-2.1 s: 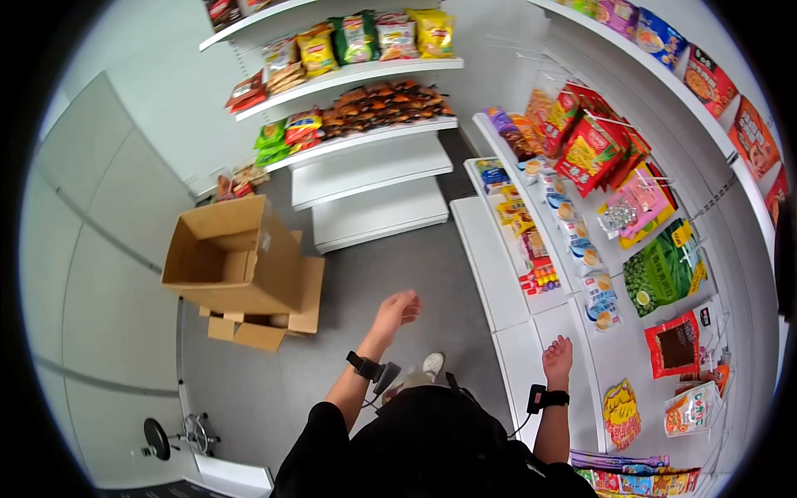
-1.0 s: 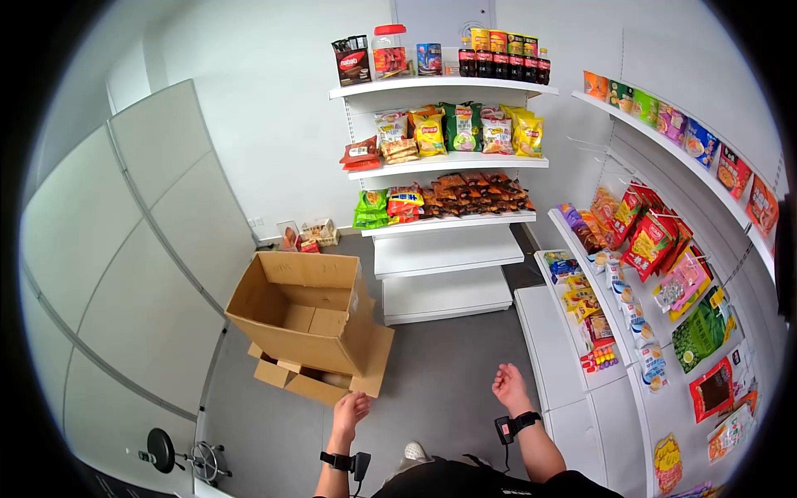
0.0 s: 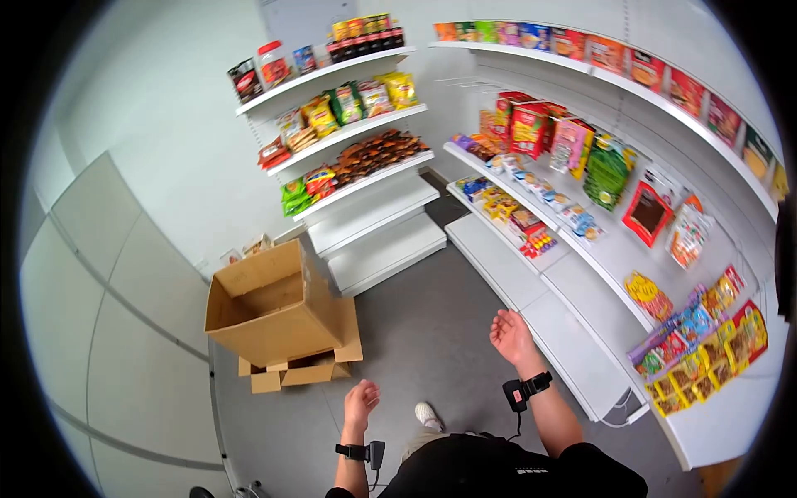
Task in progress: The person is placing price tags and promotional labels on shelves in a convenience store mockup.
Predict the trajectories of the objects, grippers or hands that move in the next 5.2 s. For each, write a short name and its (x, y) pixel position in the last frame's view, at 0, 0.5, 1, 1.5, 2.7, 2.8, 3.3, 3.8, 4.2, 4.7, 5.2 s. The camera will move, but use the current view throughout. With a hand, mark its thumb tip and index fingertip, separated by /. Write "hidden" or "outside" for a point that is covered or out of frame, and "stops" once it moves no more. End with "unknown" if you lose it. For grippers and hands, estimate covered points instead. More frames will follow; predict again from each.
yellow starburst price tag 29.98: (644, 291) (644, 291) (644, 291) (644, 291) (644, 291) (644, 291) (646, 297) (650, 295) (652, 291) (652, 291) (657, 280)
left hand: (363, 381)/(373, 384) (386, 405)/(395, 408) (401, 466)/(408, 468) (508, 440)/(510, 443) (635, 297)/(631, 300) (641, 293)/(637, 295) (640, 296)/(633, 291) (642, 288)/(639, 292) (644, 284)/(641, 284) (646, 286)/(642, 287) (647, 273)/(648, 275)
right hand: (511, 310)/(502, 314) (580, 366)/(566, 366) (592, 450)/(580, 448) (660, 434)/(652, 433) (679, 336)/(674, 335) (680, 332)/(675, 330) (682, 322)/(677, 320) (663, 318)/(656, 317) (660, 303)/(653, 304) (653, 302)/(652, 306) (652, 305)/(650, 311)

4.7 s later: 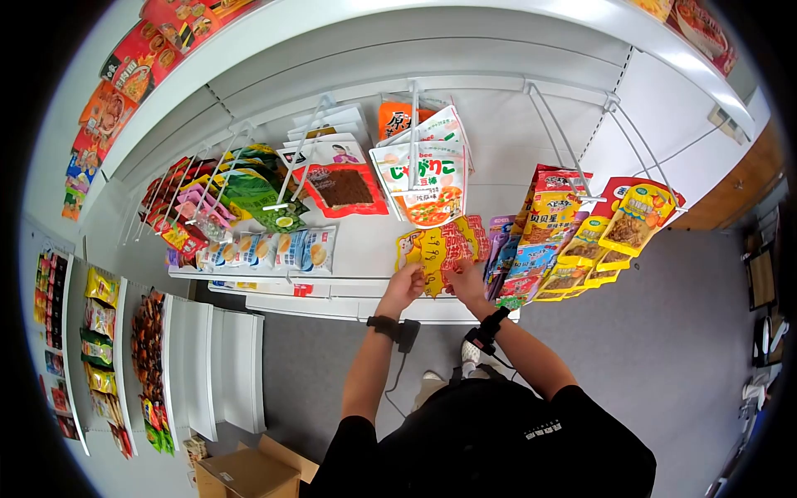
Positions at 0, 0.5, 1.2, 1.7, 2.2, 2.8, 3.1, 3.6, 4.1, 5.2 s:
yellow starburst price tag 29.98: (435, 259) (425, 254) (378, 286) (395, 286) (390, 278) outside outside outside outside outside
left hand: (420, 263)/(417, 269) (404, 261)/(408, 262) (382, 309)/(380, 295) (392, 314)/(393, 294) (385, 328)/(391, 305) (384, 350)/(395, 329) (390, 344)/(400, 326) (387, 340)/(397, 322) (392, 337)/(403, 321) (375, 348)/(382, 337)
right hand: (445, 270)/(450, 271) (449, 267)/(454, 270) (452, 283)/(463, 276) (425, 301)/(419, 288) (418, 311)/(414, 296) (648, 23)/outside (630, 9)/outside (601, 15)/(625, 3) (560, 20)/(599, 19) (445, 270)/(451, 266)

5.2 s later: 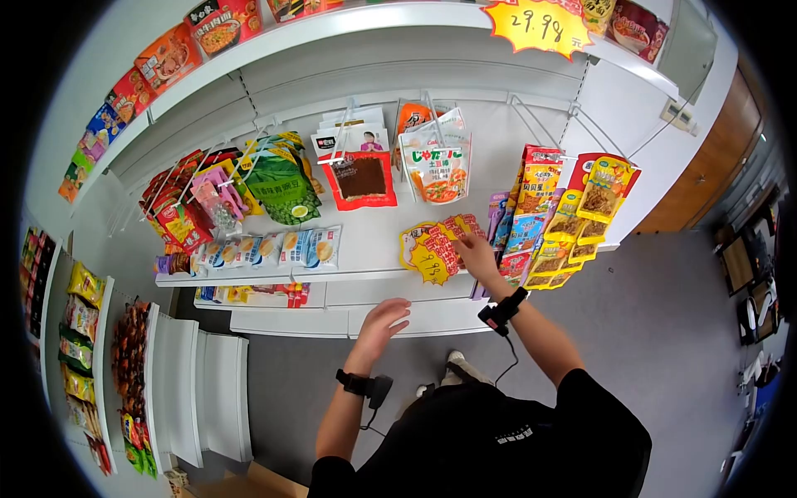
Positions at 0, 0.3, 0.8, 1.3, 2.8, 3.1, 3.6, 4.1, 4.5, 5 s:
yellow starburst price tag 9.98: (435, 258) (435, 258) (438, 244) (441, 242) (438, 235) (438, 236) (413, 251) (348, 305) (275, 369) (214, 399)
yellow starburst price tag 3.5: hidden hidden hidden hidden hidden (411, 234) (390, 245) (338, 292) (278, 348) (227, 383)
left hand: (400, 310)/(405, 302) (399, 307)/(404, 302) (411, 272)/(414, 271) (418, 252)/(408, 243) (420, 238)/(419, 231) (413, 235)/(413, 233) (377, 250)/(383, 254) (319, 299)/(327, 303) (258, 350)/(268, 353) (208, 388)/(217, 388)
right hand: (454, 244)/(457, 243) (449, 268)/(449, 275) (449, 261)/(452, 264) (454, 258)/(456, 256) (453, 244)/(455, 245) (448, 248)/(450, 248) (428, 251)/(428, 246) (371, 294)/(368, 289) (298, 356)/(294, 351) (253, 381)/(246, 380)

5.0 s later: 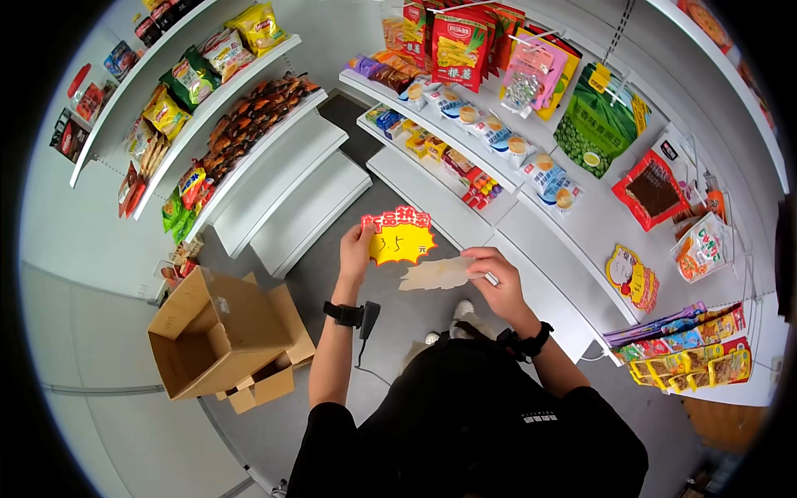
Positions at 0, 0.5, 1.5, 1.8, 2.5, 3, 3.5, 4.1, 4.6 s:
yellow starburst price tag 9.98: (438, 273) (439, 176) (407, 54) outside outside outside outside stops
yellow starburst price tag 3.5: (398, 237) (377, 185) (374, 123) (333, 112) (319, 103) (324, 106) (327, 104) (327, 101) (339, 91)
left hand: (371, 224)/(378, 231) (355, 176)/(363, 182) (353, 113)/(360, 119) (316, 103)/(323, 107) (306, 94)/(312, 98) (311, 97)/(318, 99) (315, 94)/(321, 98) (315, 89)/(323, 93) (326, 81)/(335, 84)
right hand: (472, 275)/(471, 270) (462, 172)/(463, 164) (411, 43)/(416, 31) outside outside outside outside outside (344, 95)/(349, 95)

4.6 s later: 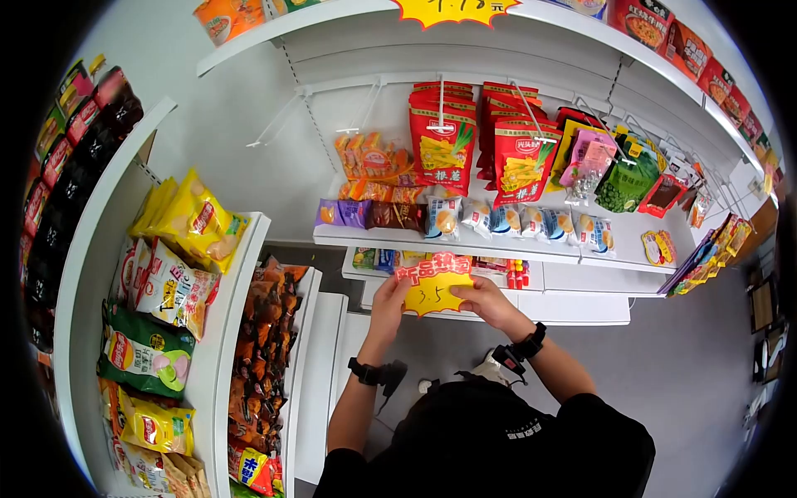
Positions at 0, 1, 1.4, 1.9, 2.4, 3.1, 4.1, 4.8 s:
yellow starburst price tag 3.5: (435, 285) (462, 260) (461, 251) stops
left hand: (405, 279)/(412, 275) (403, 298)/(401, 292) (390, 307)/(392, 301) (383, 312)/(383, 307) (383, 324)/(386, 321) (378, 337)/(381, 334) (408, 340)/(411, 339) (557, 332)/(556, 333)
right hand: (455, 289)/(447, 283) (470, 264)/(471, 258) (468, 253)/(474, 249) (469, 250)/(487, 255) (466, 251)/(465, 268) (455, 250)/(449, 250) (540, 300)/(531, 297) (646, 358)/(643, 358)

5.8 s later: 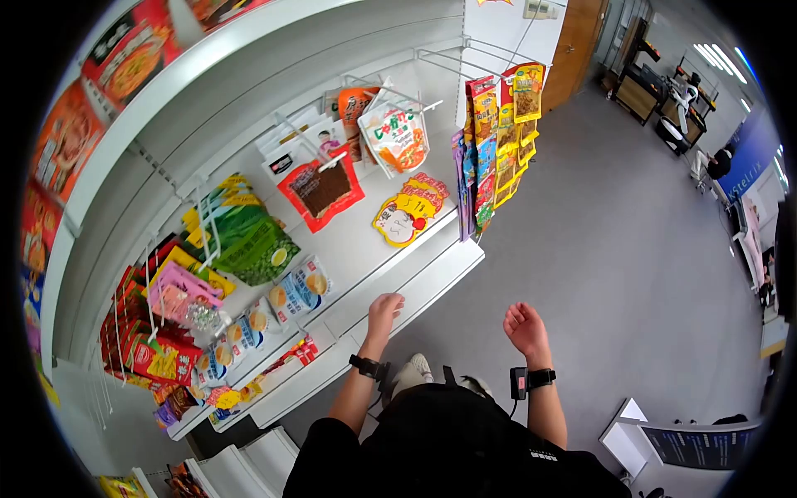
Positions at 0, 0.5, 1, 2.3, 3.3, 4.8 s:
yellow starburst price tag with red heading: (420, 200) (420, 200) (420, 200) (423, 184) (422, 225) (423, 368)
left hand: (397, 296)/(401, 296) (443, 255)/(443, 256) (447, 225)/(421, 219) (440, 224)/(413, 222) (422, 226)/(423, 226) (443, 373)/(420, 373)
right hand: (526, 307)/(520, 308) (482, 234)/(477, 237) (439, 208)/(436, 214) (435, 175)/(433, 179) (454, 212)/(453, 218) (467, 366)/(475, 369)

